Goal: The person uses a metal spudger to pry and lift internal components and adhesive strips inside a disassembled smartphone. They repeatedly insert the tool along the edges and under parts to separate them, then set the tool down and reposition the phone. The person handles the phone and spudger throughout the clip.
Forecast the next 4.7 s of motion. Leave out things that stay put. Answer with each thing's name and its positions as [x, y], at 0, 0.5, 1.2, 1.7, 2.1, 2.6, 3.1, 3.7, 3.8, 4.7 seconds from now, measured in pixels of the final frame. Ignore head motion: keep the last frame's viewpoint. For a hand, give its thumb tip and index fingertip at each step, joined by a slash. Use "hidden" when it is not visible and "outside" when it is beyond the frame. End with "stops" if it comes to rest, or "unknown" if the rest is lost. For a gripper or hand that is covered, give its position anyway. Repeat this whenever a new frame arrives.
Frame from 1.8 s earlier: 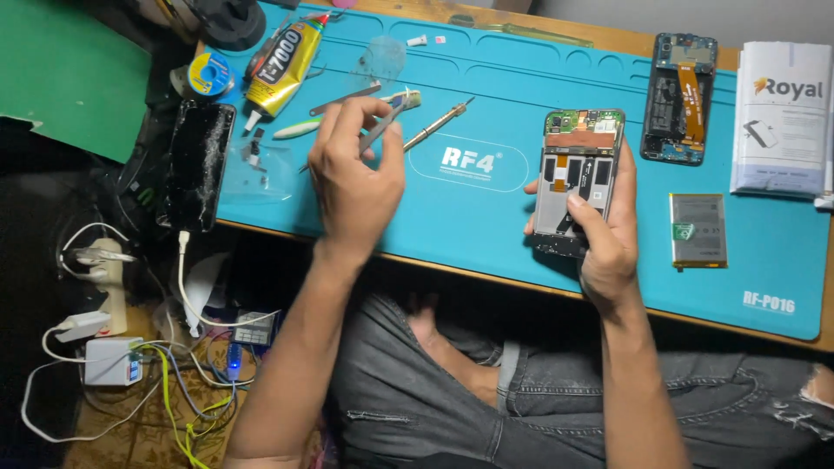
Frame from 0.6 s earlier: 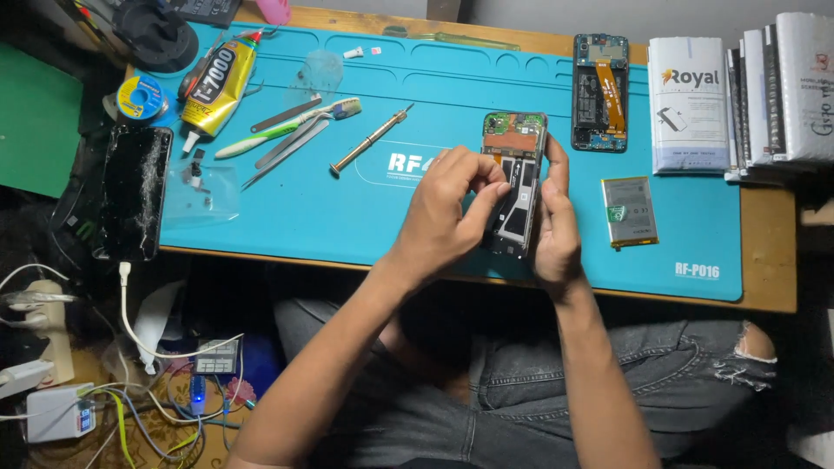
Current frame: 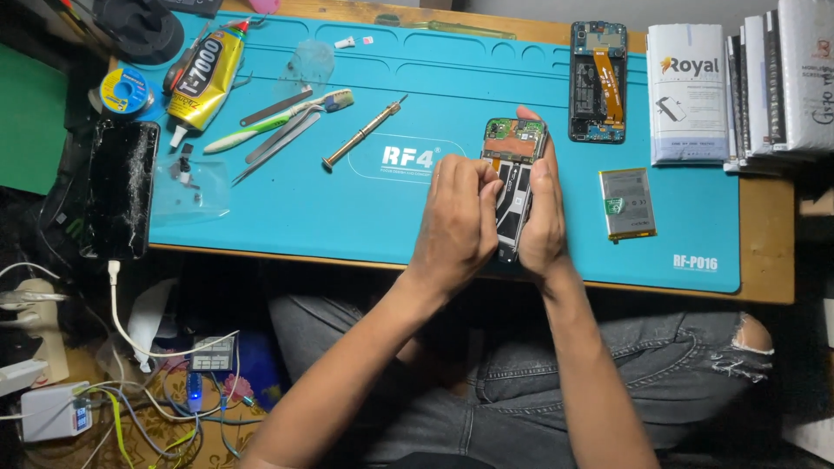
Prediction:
opened smartphone with green circuit board: [512, 189] [512, 195] [507, 197] [497, 199] [486, 203] [503, 200] [507, 201] [504, 198] [506, 197] [516, 195]
small black adhesive strip: hidden hidden hidden hidden hidden [398, 186] [346, 193] hidden hidden hidden
left hand: [498, 177]/[499, 186] [499, 187]/[500, 178] [497, 191]/[492, 190] [475, 175]/[477, 185] [454, 165]/[455, 176] [387, 179]/[378, 182] [332, 190]/[354, 193] [314, 189]/[319, 199] [233, 196]/[227, 179] [165, 171]/[156, 157]
right hand: [535, 157]/[527, 103] [543, 161]/[522, 106] [535, 164]/[516, 108] [518, 166]/[496, 115] [506, 170]/[480, 119] [538, 159]/[508, 108] [541, 163]/[513, 110] [540, 158]/[511, 106] [532, 170]/[512, 107] [542, 165]/[527, 104]

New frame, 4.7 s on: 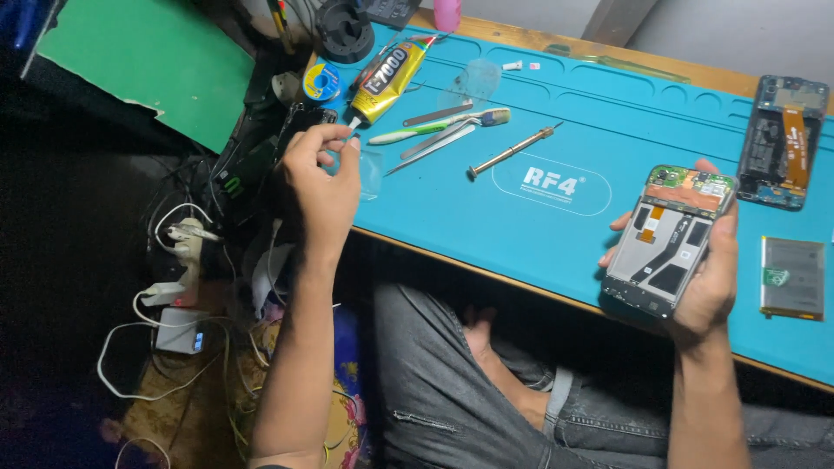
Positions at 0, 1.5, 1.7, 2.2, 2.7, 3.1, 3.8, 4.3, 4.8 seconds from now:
opened smartphone with green circuit board: [667, 242] [663, 225] [663, 226] [670, 223] [686, 223] [690, 225] stops
curved metal tweezers (prying tool): [435, 138] [435, 127] [443, 123] [593, 191] [613, 203] [622, 219] [622, 219] [618, 219] [614, 219]
small black adhesive strip: [641, 218] [640, 204] [640, 204] [647, 202] [663, 201] stops
left hand: [352, 149]/[350, 136] [439, 137]/[435, 133] [445, 120]/[440, 120] [595, 197]/[610, 183] [634, 206]/[634, 202] [643, 225]/[628, 219] [646, 225]/[625, 227] [641, 222]/[626, 224] [638, 224]/[622, 226]
right hand: [711, 220]/[702, 157] [702, 218]/[671, 177] [689, 224]/[672, 179] [663, 230]/[684, 178] [660, 227]/[706, 184] [661, 225]/[712, 186] [656, 222]/[717, 184] [652, 219]/[712, 185] [652, 221]/[708, 190]

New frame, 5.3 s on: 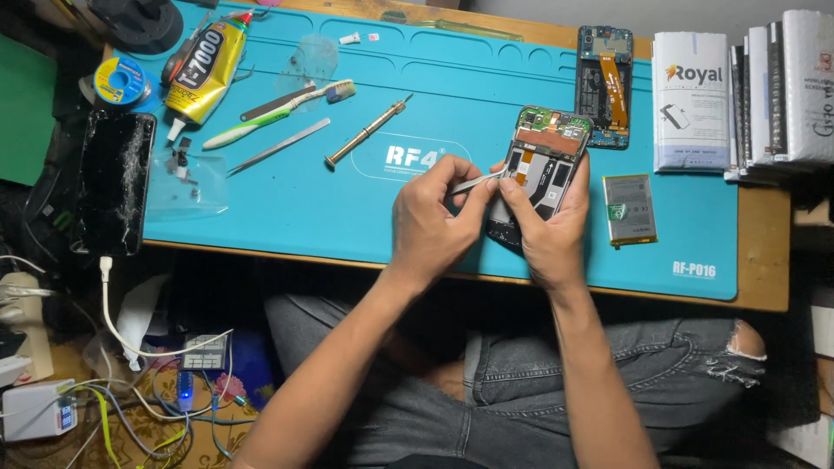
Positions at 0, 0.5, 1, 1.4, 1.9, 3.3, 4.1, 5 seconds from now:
opened smartphone with green circuit board: [540, 180] [535, 175] [532, 178] [532, 175] [536, 174] [518, 164] [511, 176] [516, 188]
curved metal tweezers (prying tool): [473, 184] [468, 183] [469, 185] [422, 172] [279, 114] [256, 113] stops
small black adhesive strip: [515, 160] [509, 159] [508, 162] [509, 156] [513, 155] [493, 149] hidden hidden
left hand: [491, 183]/[477, 190] [487, 178]/[475, 187] [487, 182]/[474, 189] [452, 159]/[448, 165] [288, 125]/[290, 110] [487, 165]/[487, 150] [486, 165]/[485, 168] [403, 118]/[408, 123]
right hand: [505, 181]/[545, 143] [503, 178]/[537, 140] [510, 184]/[536, 148] [502, 174]/[531, 139] [537, 164]/[540, 129] [548, 138]/[512, 99] [538, 156]/[524, 78] [543, 163]/[513, 102]

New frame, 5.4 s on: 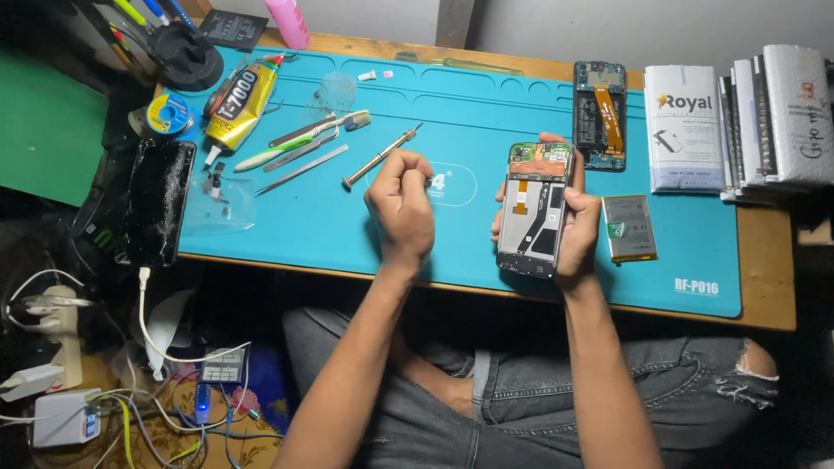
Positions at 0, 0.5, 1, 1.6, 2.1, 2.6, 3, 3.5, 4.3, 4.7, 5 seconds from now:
opened smartphone with green circuit board: [534, 210] [534, 207] [536, 205] [537, 204] [539, 202] [532, 200] [527, 192] [528, 194] [525, 189] [530, 184] [531, 166]
curved metal tweezers (prying tool): [301, 152] [301, 152] [301, 152] [301, 152] [301, 152] [301, 152] [301, 152] [302, 149] [385, 137] [477, 197] [493, 206]
left hand: [415, 172]/[428, 182] [420, 150]/[437, 172] [408, 181]/[418, 205] [292, 150]/[291, 144] [178, 165]/[176, 162] [213, 158]/[218, 143] [312, 132]/[313, 128] [307, 171]/[305, 163] [394, 135]/[403, 131] [491, 198]/[485, 201] [504, 211]/[498, 205]
right hand: [564, 186]/[544, 131] [562, 183]/[545, 128] [565, 179]/[547, 123] [566, 187]/[542, 123] [566, 185]/[543, 121] [558, 184]/[539, 117] [558, 169]/[537, 123] [559, 168]/[535, 127] [560, 169]/[537, 126] [556, 184]/[542, 128] [539, 198]/[551, 126]

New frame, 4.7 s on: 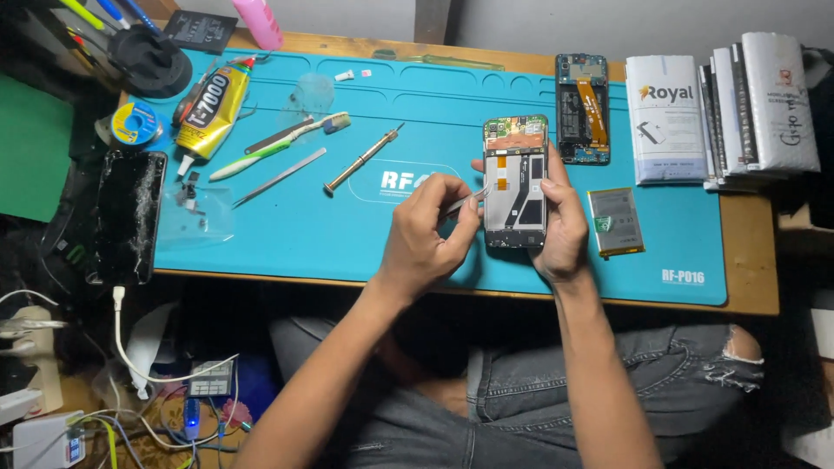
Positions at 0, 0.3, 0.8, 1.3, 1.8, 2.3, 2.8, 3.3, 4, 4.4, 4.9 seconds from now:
opened smartphone with green circuit board: [516, 182] [516, 163] [507, 148] [506, 139] [602, 100] [603, 106] [739, 110] [709, 122] [658, 129] [504, 132] [492, 140]
curved metal tweezers (prying tool): [463, 202] [480, 210] [470, 202] [433, 183] [383, 205] [383, 205] [383, 205] [383, 205] [400, 182] [413, 166] [463, 194]
left hand: [476, 199]/[470, 202] [491, 213]/[485, 207] [481, 201]/[473, 198] [467, 181]/[452, 167] [462, 206]/[443, 164] [478, 208]/[566, 211] [528, 254]/[492, 184] [507, 203]/[475, 132] [413, 182]/[401, 156] [418, 171]/[419, 157] [480, 195]/[468, 199]
right hand: [543, 182]/[526, 123] [526, 196]/[535, 121] [506, 202]/[531, 136] [512, 190]/[534, 125] [600, 151]/[585, 85] [572, 165]/[617, 102] [702, 171]/[755, 106] [666, 192]/[730, 122] [629, 197]/[685, 120] [506, 192]/[526, 114] [504, 191]/[520, 128]

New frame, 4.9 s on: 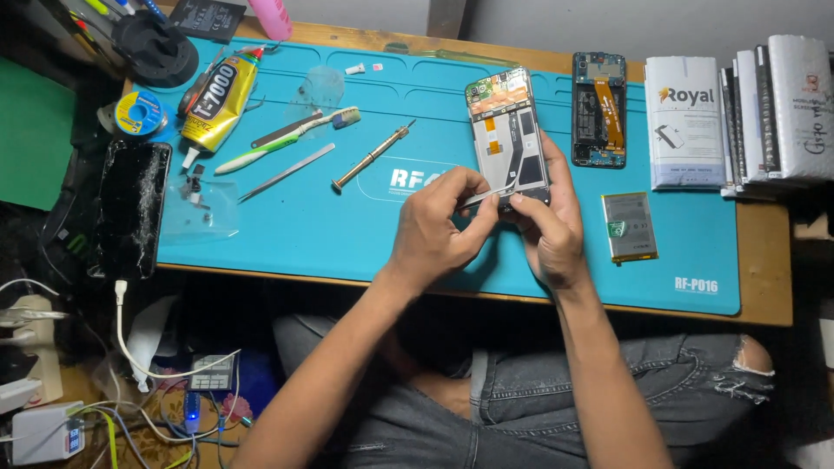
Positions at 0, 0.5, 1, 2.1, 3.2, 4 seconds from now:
opened smartphone with green circuit board: [508, 139] [502, 143] [493, 151] [486, 162] [490, 155] [491, 149]
right hand: [518, 192]/[537, 128] [516, 197]/[527, 134] [511, 202]/[520, 140] [507, 201]/[509, 148] [507, 201]/[511, 143] [512, 193]/[516, 139]

